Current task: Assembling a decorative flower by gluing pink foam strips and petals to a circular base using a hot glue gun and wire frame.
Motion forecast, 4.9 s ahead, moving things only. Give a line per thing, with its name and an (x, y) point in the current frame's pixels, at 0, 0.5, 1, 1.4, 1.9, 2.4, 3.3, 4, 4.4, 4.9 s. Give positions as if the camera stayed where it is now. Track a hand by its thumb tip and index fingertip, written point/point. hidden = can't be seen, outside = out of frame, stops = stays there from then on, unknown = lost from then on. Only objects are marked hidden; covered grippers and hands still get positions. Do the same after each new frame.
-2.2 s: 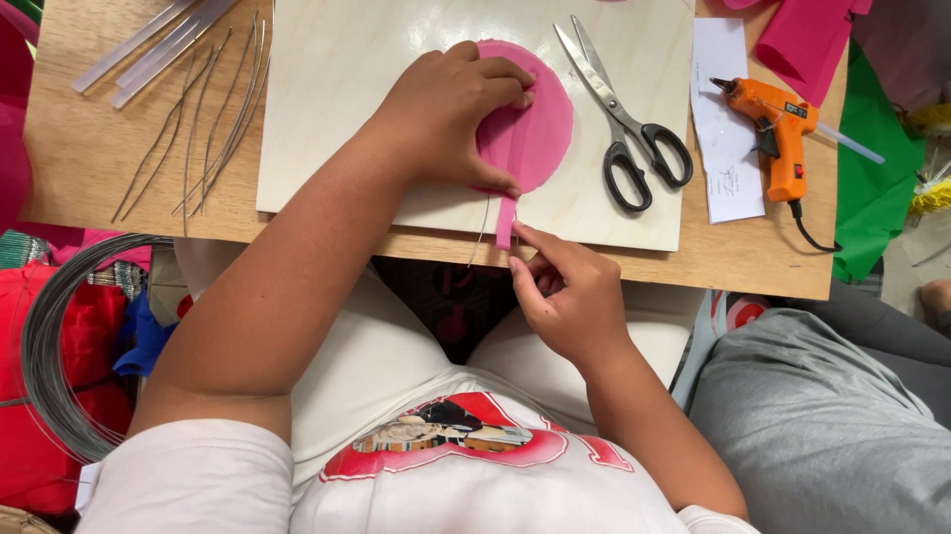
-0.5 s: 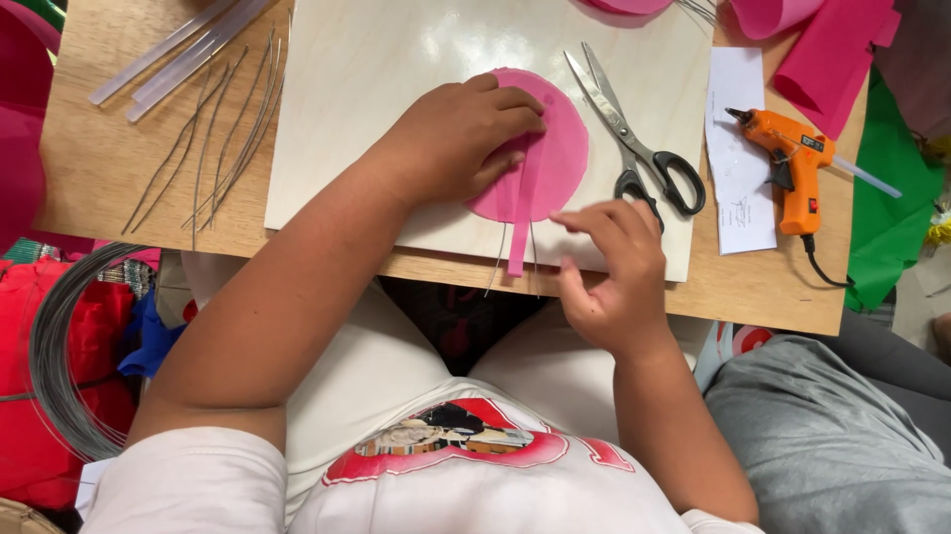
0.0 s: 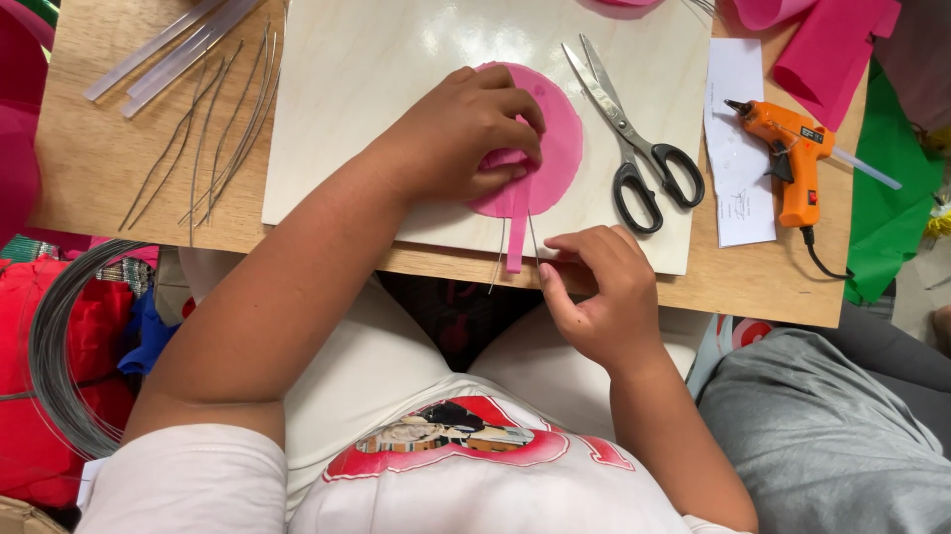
round pink petal: (519, 139) (519, 139) (519, 139) (519, 139) (519, 139) (519, 139) (519, 139) (506, 156) (502, 184) (508, 185)
narrow pink strip: (522, 190) (521, 191) (528, 176) (531, 176) (531, 174) (531, 169) (571, 152) (526, 42) (491, 51) (477, 59)
thin metal wire: (532, 230) (532, 230) (532, 230) (532, 230) (532, 230) (532, 230) (532, 230) (524, 200) (539, 175) (527, 172)
left hand: (523, 166)/(534, 167) (523, 175)/(526, 164) (520, 141)/(540, 108) (536, 131)/(546, 117) (530, 194)/(537, 123) (523, 196)/(541, 116) (518, 136)/(538, 95) (519, 135)/(533, 85) (491, 149)/(501, 114) (485, 140)/(490, 128)
right hand: (549, 262)/(549, 253) (517, 266)/(518, 223) (528, 242)/(518, 238) (522, 244)/(516, 237) (525, 243)/(518, 247) (522, 239)/(513, 241) (636, 161)/(617, 164) (525, 164)/(546, 168) (574, 181)/(564, 186) (551, 181)/(549, 178)

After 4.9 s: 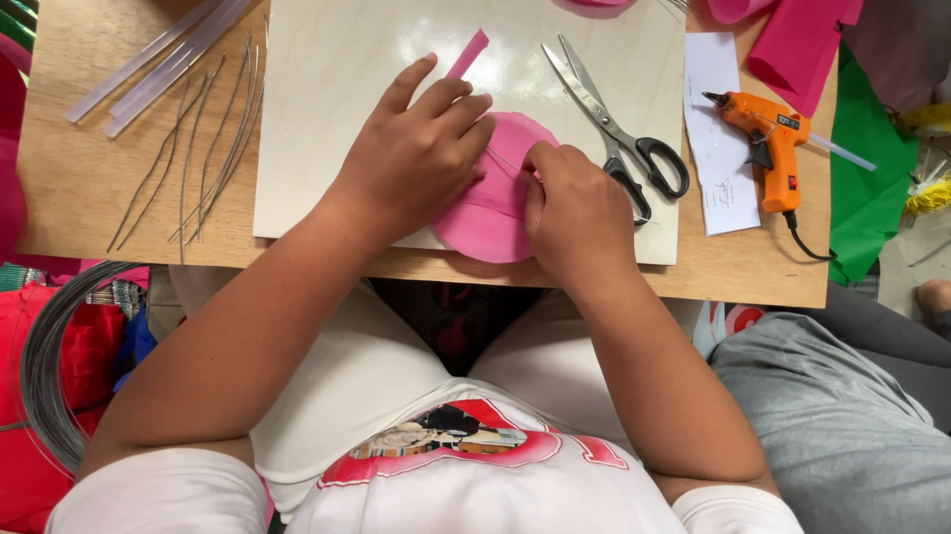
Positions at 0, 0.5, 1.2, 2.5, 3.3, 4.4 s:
round pink petal: (495, 187) (501, 180) (508, 179) (512, 178) (488, 188) (489, 145)
narrow pink strip: (458, 65) (454, 88) (452, 71) (450, 68) (458, 55) (506, 36)
thin metal wire: (513, 174) (522, 164) (513, 156) (552, 170) (523, 200) (522, 185)
left hand: (470, 144)/(474, 132) (492, 175)/(491, 174) (471, 161)/(459, 155) (472, 153)/(463, 153) (462, 151)/(472, 140) (489, 179)/(502, 141)
right hand: (538, 181)/(535, 178) (532, 162)/(535, 165) (533, 155)/(524, 154) (582, 179)/(570, 175) (543, 219)/(538, 211) (531, 249)/(527, 217)

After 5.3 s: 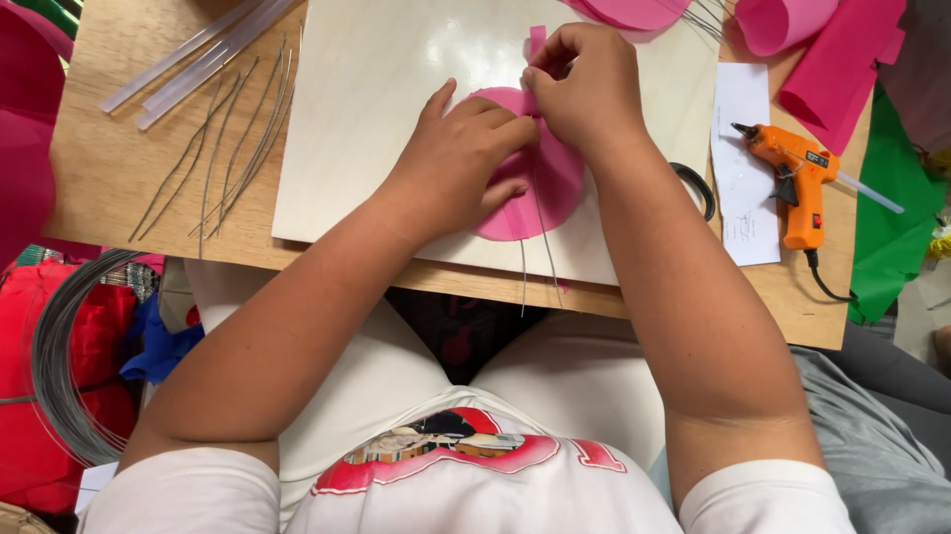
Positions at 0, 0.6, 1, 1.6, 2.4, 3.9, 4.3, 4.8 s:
narrow pink strip: (535, 56) (550, 56) (544, 143) (539, 181) (536, 190) (546, 37) (535, 34) (535, 34)
left hand: (520, 187)/(529, 148) (519, 191)/(516, 124) (518, 183)/(527, 119) (496, 156)/(531, 126) (542, 193)/(528, 129) (515, 172)/(534, 111) stops
right hand: (535, 77)/(534, 80) (546, 70)/(555, 64) (562, 177)/(554, 173) (560, 219)/(535, 206) (552, 241)/(534, 246) outside (741, 49)/(742, 32) (768, 197)/(800, 209)

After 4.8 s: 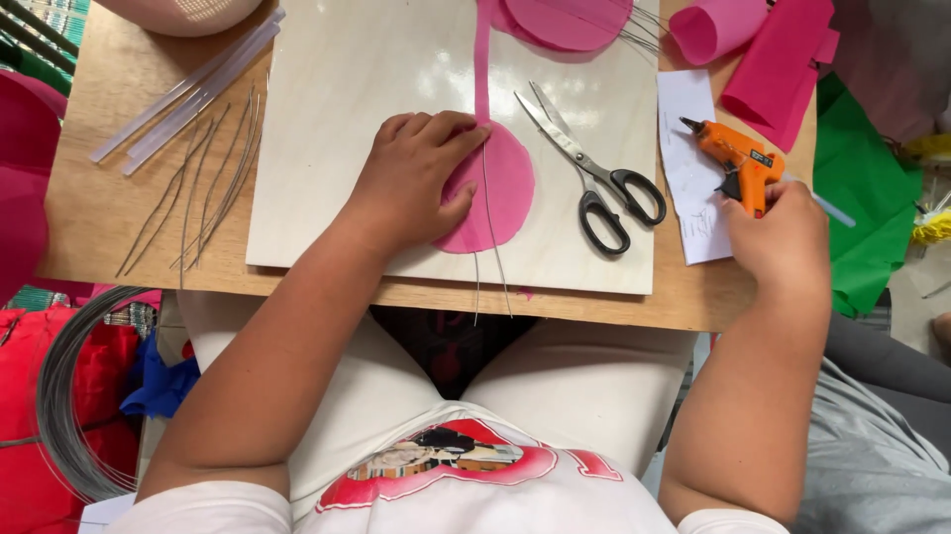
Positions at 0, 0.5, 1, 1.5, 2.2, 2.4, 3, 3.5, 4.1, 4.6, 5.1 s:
orange hot glue gun: (744, 162) (780, 149) (917, 134) (609, 174) (541, 164) (539, 165) (544, 169) (543, 171) (542, 180) (551, 181) (550, 191)
left hand: (471, 185)/(484, 132) (471, 185)/(483, 131) (484, 187)/(485, 130) (491, 209)/(481, 128) (493, 217)/(479, 127) (492, 221)/(480, 127) (489, 228)/(478, 130) (492, 230)/(478, 129) (493, 233)/(478, 126) (493, 231)/(479, 128) (491, 221)/(478, 129)
right hand: (722, 196)/(755, 205) (716, 203)/(775, 192) (861, 187)/(881, 147) (613, 194)/(605, 219) (546, 185)/(552, 203) (546, 183)/(561, 214) (553, 188)/(572, 218) (550, 190)/(574, 218) (547, 202)/(571, 229) (555, 205)/(589, 242) (555, 215)/(582, 244)

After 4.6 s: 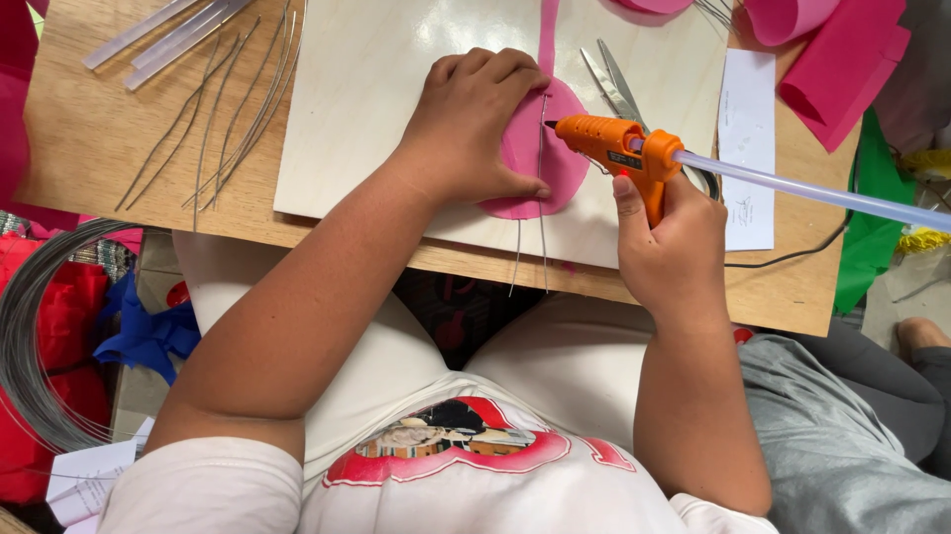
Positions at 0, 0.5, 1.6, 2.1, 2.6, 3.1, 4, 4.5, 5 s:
narrow pink strip: (548, 31) (548, 31) (548, 31) (548, 31) (548, 31) (548, 31) (548, 31) (550, 2) (549, 2)
orange hot glue gun: (626, 151) (622, 161) (612, 175) (620, 175) (614, 154) (838, 128) (797, 156) stops
left hand: (545, 199)/(545, 82) (546, 188)/(544, 84) (546, 185)/(543, 85) (549, 191)/(543, 86) (545, 192)/(543, 85) (543, 204)/(545, 84) (543, 203)/(545, 84) (535, 200)/(549, 43) (540, 201)/(535, 32)
right hand: (623, 178)/(649, 220) (622, 188)/(642, 222) (615, 204)/(645, 241) (622, 200)/(653, 240) (617, 188)/(641, 165) (875, 147)/(824, 163) (855, 157)/(859, 175) (555, 44)/(566, 53) (551, 35)/(574, 62)

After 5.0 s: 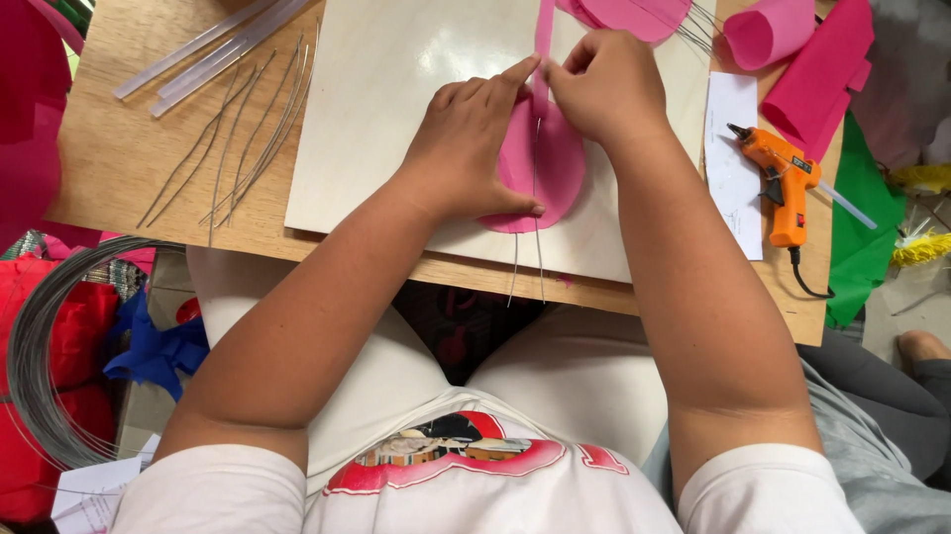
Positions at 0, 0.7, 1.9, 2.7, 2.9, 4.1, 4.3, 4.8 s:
narrow pink strip: (544, 33) (551, 50) (557, 173) (538, 185) (537, 186) (542, 163) (543, 163) (543, 185)
left hand: (539, 215)/(531, 60) (541, 218)/(533, 82) (538, 199)/(537, 115) (543, 199)/(538, 114) (544, 199)/(538, 113) (532, 186)/(538, 107) (529, 193)/(536, 110) (538, 209)/(539, 109)
right hand: (546, 62)/(568, 86) (543, 101)/(550, 55) (560, 191)/(536, 174) (555, 192)/(529, 186) (556, 195)/(527, 185) (513, 175)/(540, 111) (506, 186)/(541, 123) (507, 226)/(534, 177)

